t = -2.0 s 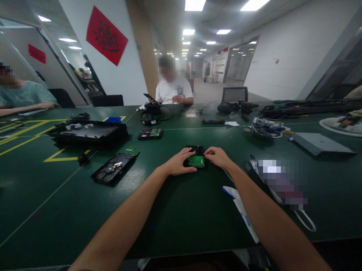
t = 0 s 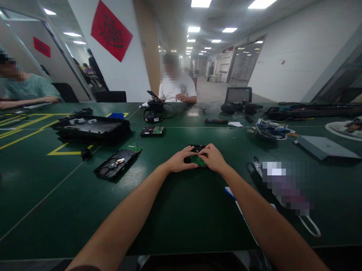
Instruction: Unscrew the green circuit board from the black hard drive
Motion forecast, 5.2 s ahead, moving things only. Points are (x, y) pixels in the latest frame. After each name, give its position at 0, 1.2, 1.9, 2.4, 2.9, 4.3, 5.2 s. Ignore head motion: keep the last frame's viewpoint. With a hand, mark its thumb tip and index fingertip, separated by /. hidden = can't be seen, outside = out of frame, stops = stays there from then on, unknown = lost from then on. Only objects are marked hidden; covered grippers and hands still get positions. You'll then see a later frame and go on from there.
yellow and black screwdriver: hidden hidden (221, 142) (217, 142) (217, 141) (212, 141) (209, 142)
right hand: (201, 155)/(199, 155) (205, 153)/(201, 153) (215, 140)/(219, 132) (214, 143)/(218, 129) (215, 144)/(219, 129) (209, 144)/(217, 130) (207, 145)/(213, 131)

